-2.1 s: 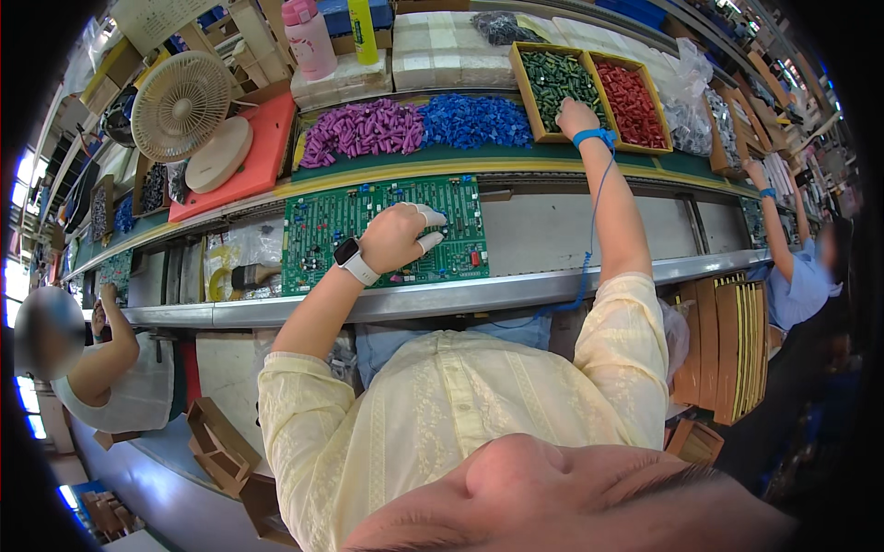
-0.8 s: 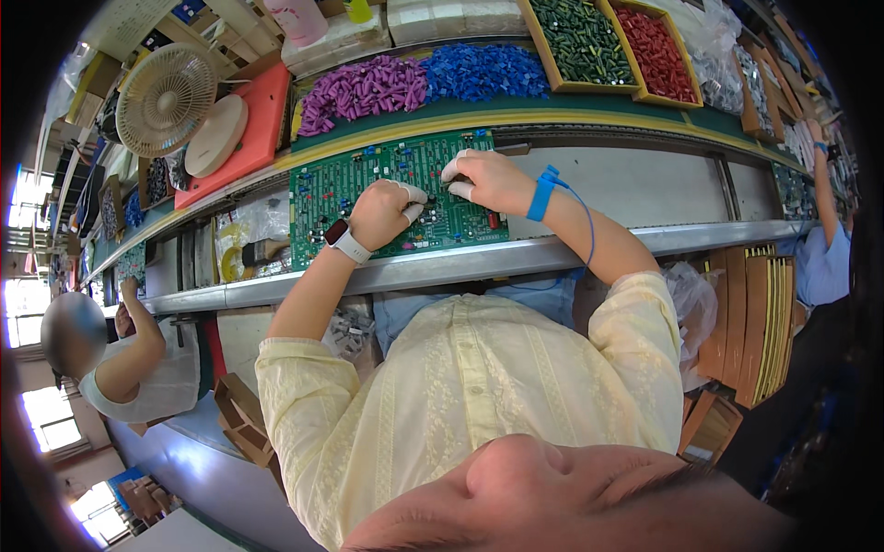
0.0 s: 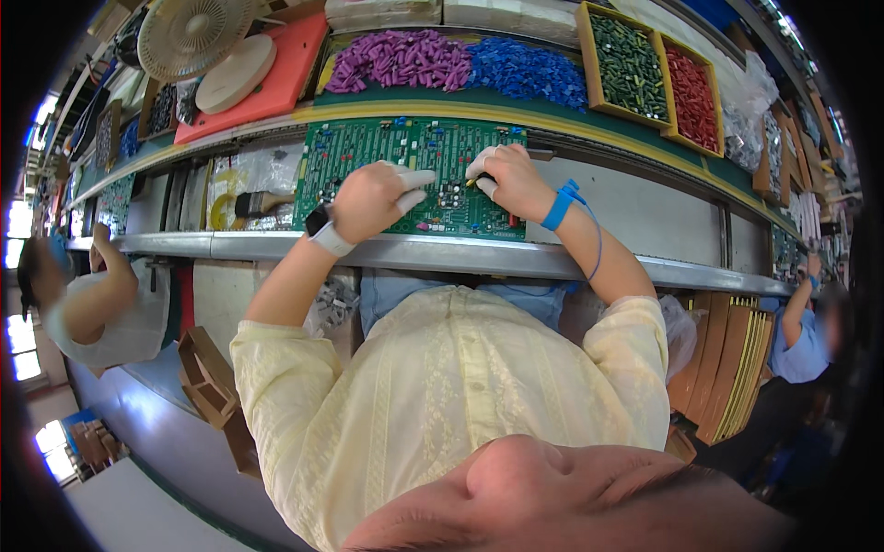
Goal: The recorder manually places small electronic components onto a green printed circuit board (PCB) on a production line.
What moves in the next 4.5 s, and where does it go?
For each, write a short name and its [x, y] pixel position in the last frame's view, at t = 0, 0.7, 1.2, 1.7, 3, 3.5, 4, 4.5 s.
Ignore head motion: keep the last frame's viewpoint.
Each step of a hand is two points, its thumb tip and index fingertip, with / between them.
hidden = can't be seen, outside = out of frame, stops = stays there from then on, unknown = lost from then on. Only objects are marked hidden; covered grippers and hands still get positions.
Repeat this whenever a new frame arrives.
black metal heat sink: hidden hidden hidden hidden hidden hidden [678, 283] [516, 201]
left hand: [418, 200]/[428, 182] [284, 296]/[275, 297] [286, 309]/[286, 303] [285, 304]/[287, 302] [388, 211]/[386, 195] [414, 219]/[415, 207] [423, 222]/[427, 211] [395, 217]/[407, 182]
right hand: [480, 183]/[472, 179] [486, 179]/[473, 181] [485, 184]/[470, 181] [580, 196]/[576, 174] [653, 349]/[657, 346] [669, 350]/[672, 346] [676, 295]/[678, 267] [513, 210]/[510, 186]

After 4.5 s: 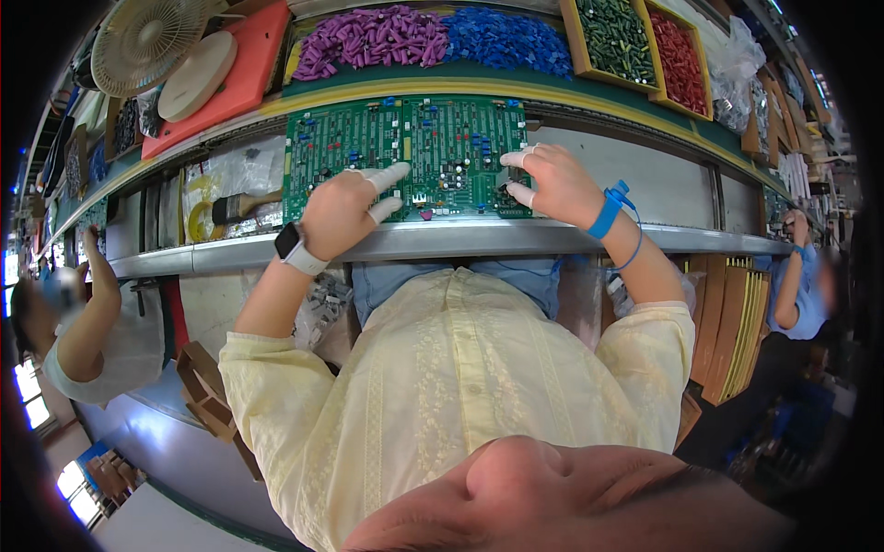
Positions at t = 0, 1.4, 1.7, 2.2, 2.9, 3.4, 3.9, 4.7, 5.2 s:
small blue component: hidden hidden hidden hidden hidden [450, 62] [397, 122] [372, 140] hidden
small blue component: hidden hidden hidden hidden hidden hidden [425, 41] [332, 113] [348, 121]
left hand: [390, 205]/[400, 167] [298, 197]/[284, 168] [298, 198]/[285, 169] [299, 197]/[286, 170] [303, 196]/[293, 164] [407, 65]/[411, 54] [419, 54]/[430, 43] [347, 115]/[346, 107] [348, 125]/[349, 117]
right hand: [515, 186]/[509, 162] [517, 191]/[503, 162] [517, 190]/[503, 163] [518, 190]/[504, 164] [491, 138]/[482, 120] [445, 68]/[456, 62] [400, 129]/[396, 121] [380, 142]/[377, 137] [403, 98]/[403, 96]

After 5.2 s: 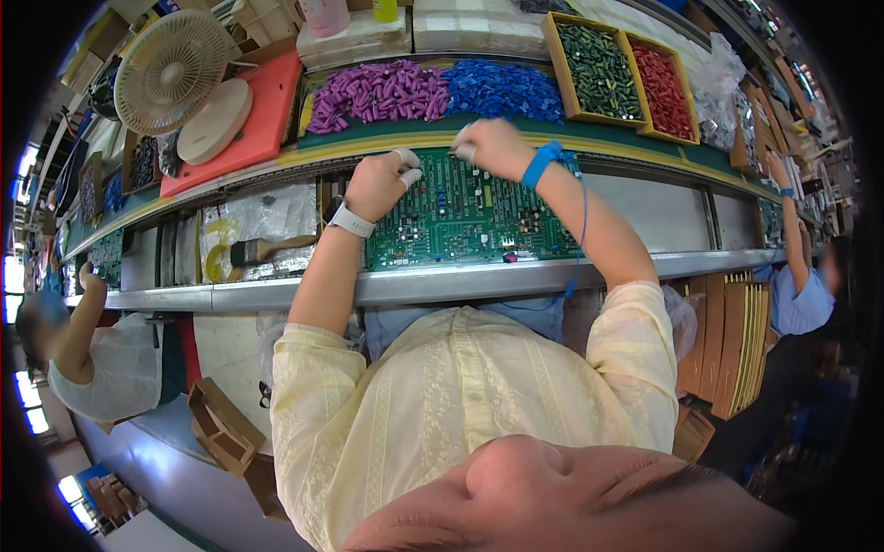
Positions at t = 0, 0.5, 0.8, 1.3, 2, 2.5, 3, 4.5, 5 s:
purple capacitor: hidden hidden hidden hidden hidden [334, 119] [368, 212] hidden [398, 258]
small blue component: [414, 170] [421, 187] [421, 187] hidden hidden hidden hidden hidden hidden
small blue component: hidden [503, 119] [458, 146] [433, 176] [433, 183] hidden hidden hidden hidden
left hand: [416, 174]/[414, 166] [429, 191]/[427, 189] [430, 195]/[427, 190] [351, 131]/[343, 117] [349, 123]/[340, 115] [337, 126]/[328, 117] [374, 216]/[376, 204] [391, 265]/[394, 257] [418, 217]/[422, 184]
right hand: [464, 150]/[461, 148] [501, 124]/[504, 118] [461, 147]/[462, 144] [440, 178]/[433, 173] [441, 184]/[432, 182] [553, 91]/[546, 82] [648, 109]/[646, 100] [498, 245]/[490, 230] [497, 241]/[497, 234]

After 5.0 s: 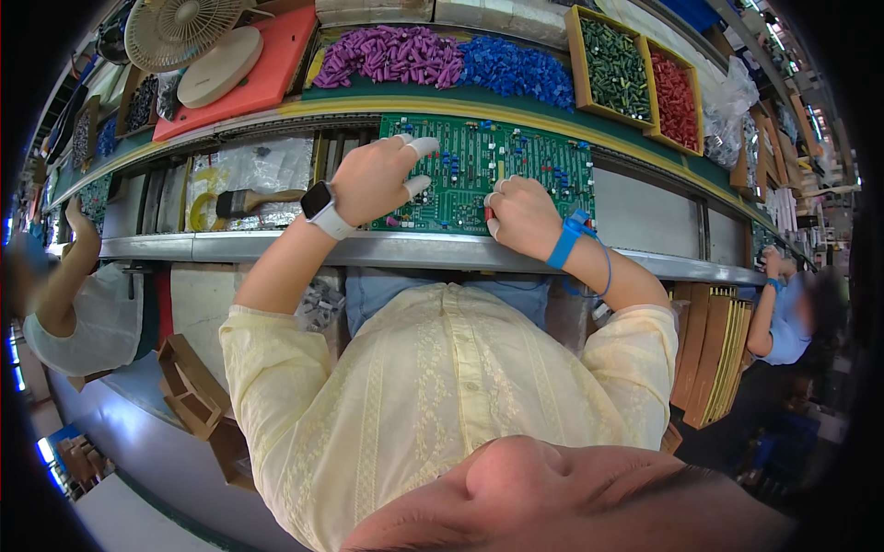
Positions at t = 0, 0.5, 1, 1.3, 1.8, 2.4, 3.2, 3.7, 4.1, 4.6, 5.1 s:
green capacitor: hidden hidden hidden [632, 84] [515, 125] [475, 157] [441, 171] [440, 173] [439, 179] hidden hidden
left hand: [422, 181]/[430, 148] [439, 168]/[448, 150] [432, 179]/[438, 158] [438, 178]/[446, 157] [492, 149]/[498, 129] [410, 181]/[407, 164] [420, 187]/[418, 178] [427, 193]/[428, 180] [338, 195]/[333, 176] [258, 306]/[256, 307] [270, 304]/[269, 306]
right hand: [496, 217]/[497, 210] [598, 99]/[604, 93] [616, 86]/[620, 78] [630, 84]/[631, 76] [533, 127]/[519, 110] [483, 165]/[467, 151] [451, 178]/[444, 171] [452, 177]/[446, 173] [452, 183]/[445, 174] [604, 210]/[603, 199] [649, 332]/[652, 330]

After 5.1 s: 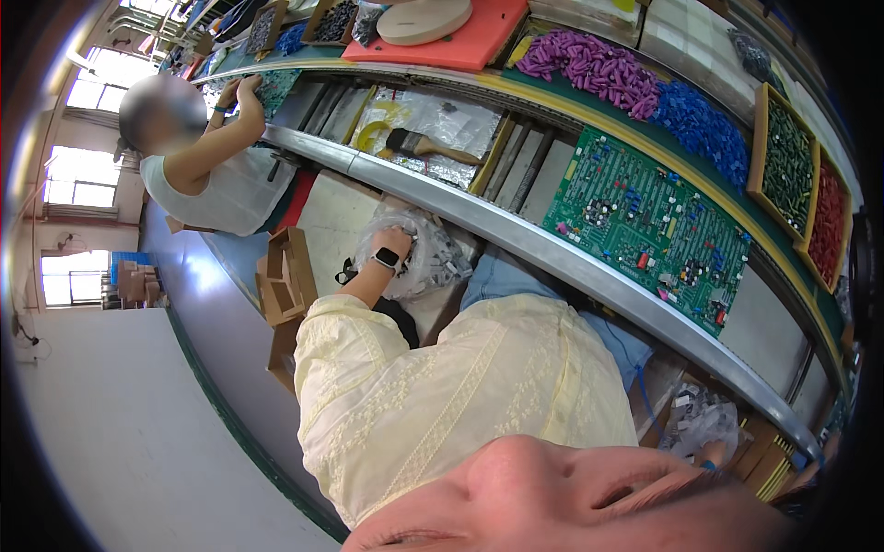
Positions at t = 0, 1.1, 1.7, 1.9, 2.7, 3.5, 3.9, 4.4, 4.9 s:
black metal heat sink: hidden hidden hidden hidden hidden [739, 388] [692, 273] [671, 264] [643, 236]
left hand: [400, 247]/[397, 248] [399, 256]/[398, 253] [398, 265]/[394, 264] [397, 265]/[393, 263] [384, 230]/[391, 221] [549, 196]/[563, 185] [549, 220]/[558, 216] [550, 220]/[560, 217] [547, 228]/[557, 223]
right hand: [710, 440]/[713, 439] [720, 442]/[718, 441] [700, 449]/[699, 447] [698, 444]/[695, 445] [708, 441]/[700, 451] [752, 389]/[754, 364] [685, 288]/[695, 253] [658, 277]/[666, 244] [642, 253]/[647, 223]

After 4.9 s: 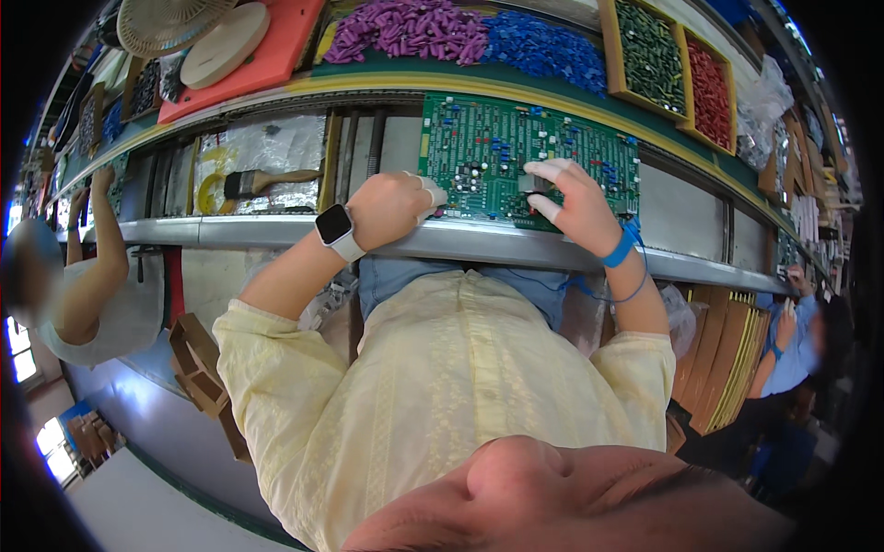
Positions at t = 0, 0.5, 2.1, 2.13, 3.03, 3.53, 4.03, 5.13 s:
green circuit board: [530, 166] [530, 166] [530, 166] [530, 166] [530, 166] [530, 166] [548, 165] [723, 216]
black metal heat sink: [532, 184] [522, 186] [501, 191] [501, 191] [491, 190] [492, 180] [520, 188] hidden
left hand: [425, 211]/[434, 202] [423, 204]/[432, 193] [418, 208]/[420, 200] [417, 207]/[419, 199] [415, 208]/[418, 197] [392, 186]/[402, 166] [423, 156]/[424, 136] [491, 171]/[496, 152]
right hand: [536, 201]/[532, 169] [520, 199]/[515, 171] [510, 205]/[506, 182] [510, 205]/[506, 182] [504, 206]/[498, 182] [501, 202]/[500, 176] [420, 262]/[427, 238] [683, 222]/[693, 225]

